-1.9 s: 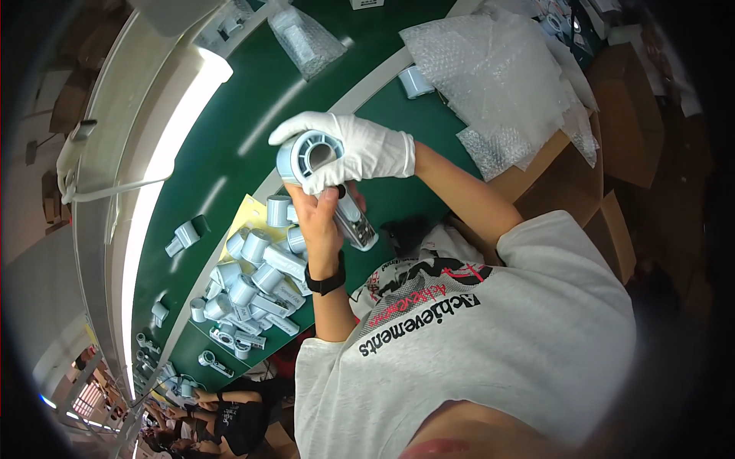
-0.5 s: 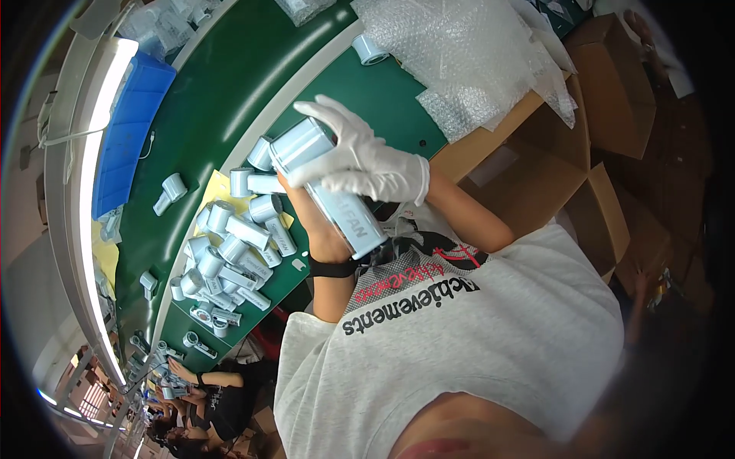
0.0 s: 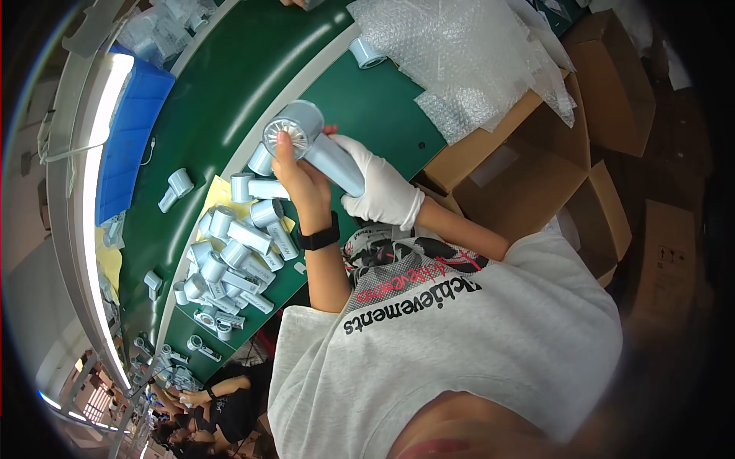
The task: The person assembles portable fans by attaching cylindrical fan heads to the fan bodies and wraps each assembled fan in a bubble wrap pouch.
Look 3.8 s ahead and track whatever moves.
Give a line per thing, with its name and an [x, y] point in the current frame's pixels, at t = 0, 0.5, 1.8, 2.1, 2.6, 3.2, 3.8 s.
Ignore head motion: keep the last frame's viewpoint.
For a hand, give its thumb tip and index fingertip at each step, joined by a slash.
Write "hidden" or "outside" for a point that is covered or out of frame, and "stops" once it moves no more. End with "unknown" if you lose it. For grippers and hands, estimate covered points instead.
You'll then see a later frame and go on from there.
light blue portable fan: [314, 145] [397, 102] [365, 145] [348, 149] [305, 144] [231, 72] [285, 27]
light blue portable fan: [177, 188] [177, 188] [177, 188] [177, 188] [177, 188] [177, 188] [225, 156]
bubble wrap pouch: [454, 114] [459, 102] [314, 128] [296, 125] [280, 133] [227, 72] [286, 26]
left hand: [265, 137]/[291, 110] [436, 123]/[439, 108] [341, 146]/[338, 152] [329, 147]/[327, 146] [337, 164]/[333, 159] [300, 197]/[269, 182] [278, 142]/[269, 121]
right hand: [342, 193]/[328, 147] [408, 99]/[385, 94] [377, 169]/[377, 150] [370, 170]/[365, 142] [326, 163]/[322, 150] [226, 103]/[215, 94] [249, 126]/[235, 108]

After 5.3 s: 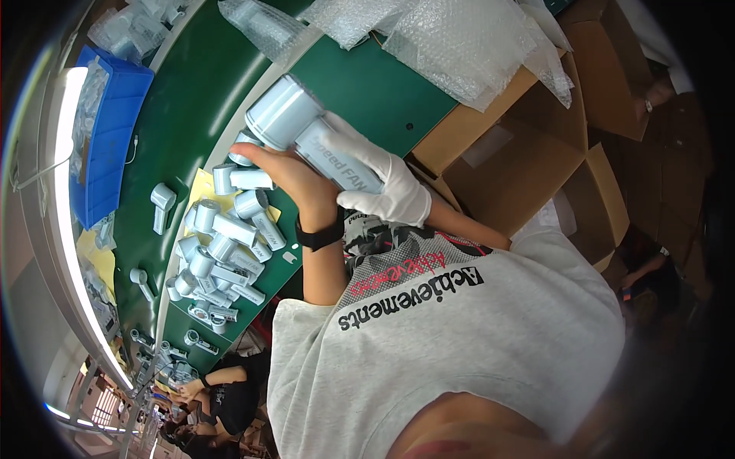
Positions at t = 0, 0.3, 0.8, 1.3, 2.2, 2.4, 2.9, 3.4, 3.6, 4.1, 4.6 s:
light blue portable fan: [310, 135] [332, 95] [430, 61] [429, 104] [425, 113] [381, 109] [340, 119] [292, 72] [218, 26] [205, 14] [205, 14]
light blue portable fan: [162, 204] [162, 204] [162, 204] [162, 204] [162, 204] [162, 204] [162, 204] [162, 204] [162, 204] [223, 118] [273, 156]
bubble wrap pouch: [343, 18] [343, 18] [351, 5] [364, 102] [327, 93] [308, 111] [288, 109] [288, 66] [217, 23] [205, 18] [205, 18]
left hand: [251, 127]/[284, 93] [276, 81]/[318, 59] [312, 26]/[320, 8] [337, 121]/[326, 131] [364, 107]/[362, 106] [339, 115]/[339, 113] [322, 118]/[322, 112] [301, 128]/[300, 121] [296, 144]/[284, 130] [231, 143]/[186, 136] [277, 147]/[288, 128]
right hand: [344, 203]/[324, 160] [349, 159]/[332, 132] [439, 65]/[388, 75] [433, 155]/[405, 134] [427, 149]/[418, 131] [378, 150]/[381, 124] [368, 139]/[357, 121] [300, 80]/[295, 68] [221, 61]/[225, 47] [219, 111]/[218, 108] [241, 126]/[226, 112]

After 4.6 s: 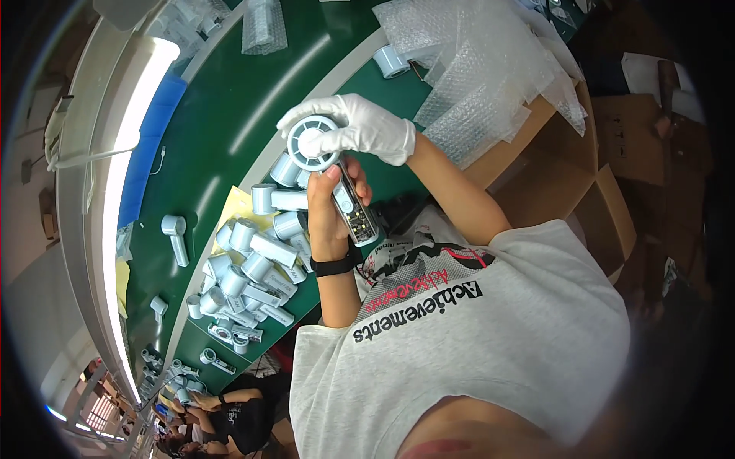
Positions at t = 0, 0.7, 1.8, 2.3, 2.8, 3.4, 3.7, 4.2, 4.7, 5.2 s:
light blue portable fan: [332, 176] [323, 188] [415, 134] [511, 100] [466, 137] [438, 159] [390, 165] [298, 71] [287, 50] [277, 33]
light blue portable fan: [175, 236] [175, 236] [175, 236] [175, 236] [175, 236] [175, 236] [175, 236] [175, 236] [215, 136] [300, 182]
bubble wrap pouch: [463, 127] [463, 127] [463, 127] [441, 135] [379, 134] [351, 131] [343, 132] [295, 63] [285, 47] [278, 35]
left hand: [336, 167]/[342, 150] [338, 191]/[289, 164] [362, 109]/[392, 100] [406, 151]/[407, 144] [309, 131]/[313, 128] [367, 167]/[362, 168] [359, 161]/[358, 158] [332, 151]/[325, 136] [299, 200]/[293, 187] [316, 202]/[330, 175]
right hand: [306, 143]/[287, 128] [319, 175]/[297, 147] [417, 143]/[385, 148] [497, 115]/[473, 107] [457, 163]/[444, 154] [432, 187]/[423, 173] [388, 186]/[388, 168] [301, 87]/[295, 80] [239, 138]/[220, 118] [291, 177]/[276, 143]

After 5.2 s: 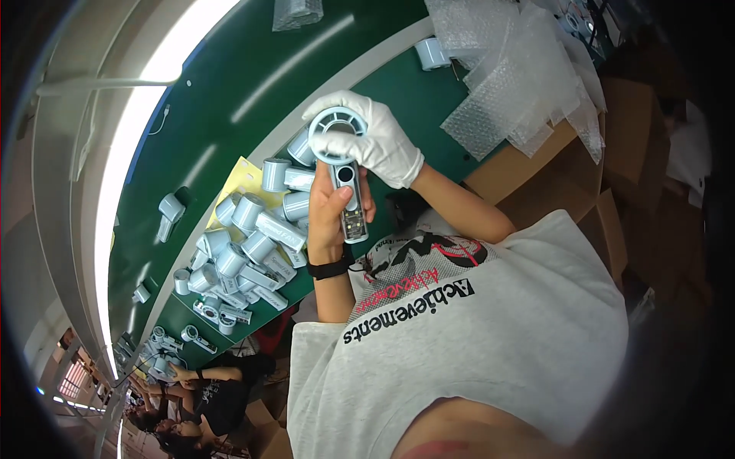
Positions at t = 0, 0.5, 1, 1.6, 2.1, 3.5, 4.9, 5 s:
light blue portable fan: [343, 170] [430, 184] [403, 196] [377, 177] [435, 160] [508, 125] [507, 109] [501, 114]
bubble wrap pouch: [488, 112] [488, 112] [488, 112] [488, 112] [488, 112] [326, 77] [370, 110] [366, 110]
left hand: [342, 190]/[355, 161] [412, 198]/[389, 159] [399, 208]/[332, 163] [309, 159]/[346, 120] [373, 128]/[418, 106] [352, 105]/[338, 83] [393, 142]/[391, 137] [397, 139]/[392, 136]
right hand: [320, 160]/[305, 120] [405, 134]/[376, 106] [402, 172]/[367, 151] [408, 249]/[393, 231] [435, 189]/[405, 189] [481, 127]/[454, 124] [476, 155]/[462, 123] [477, 162]/[459, 134]

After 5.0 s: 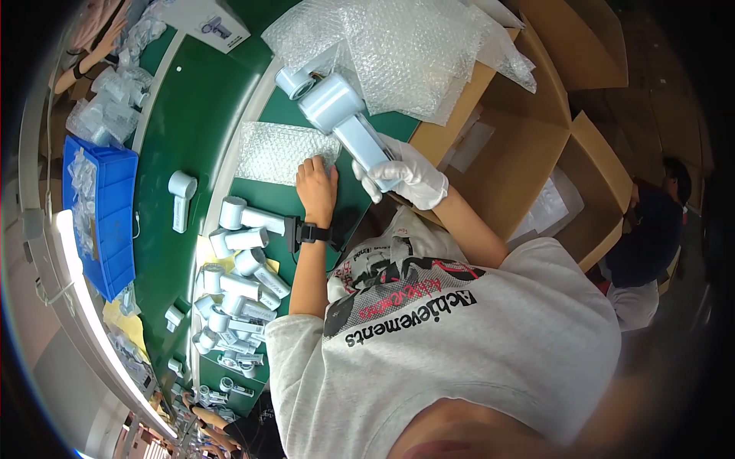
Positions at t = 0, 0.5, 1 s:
light blue portable fan: [349, 127] [336, 171] [270, 134]
bubble wrap pouch: [287, 154] [277, 161] [260, 129]
left hand: [329, 165]/[324, 164] [303, 164]/[302, 164] [281, 181]/[283, 175]
right hand: [375, 174]/[355, 150] [355, 189]/[353, 165] [269, 139]/[266, 120]

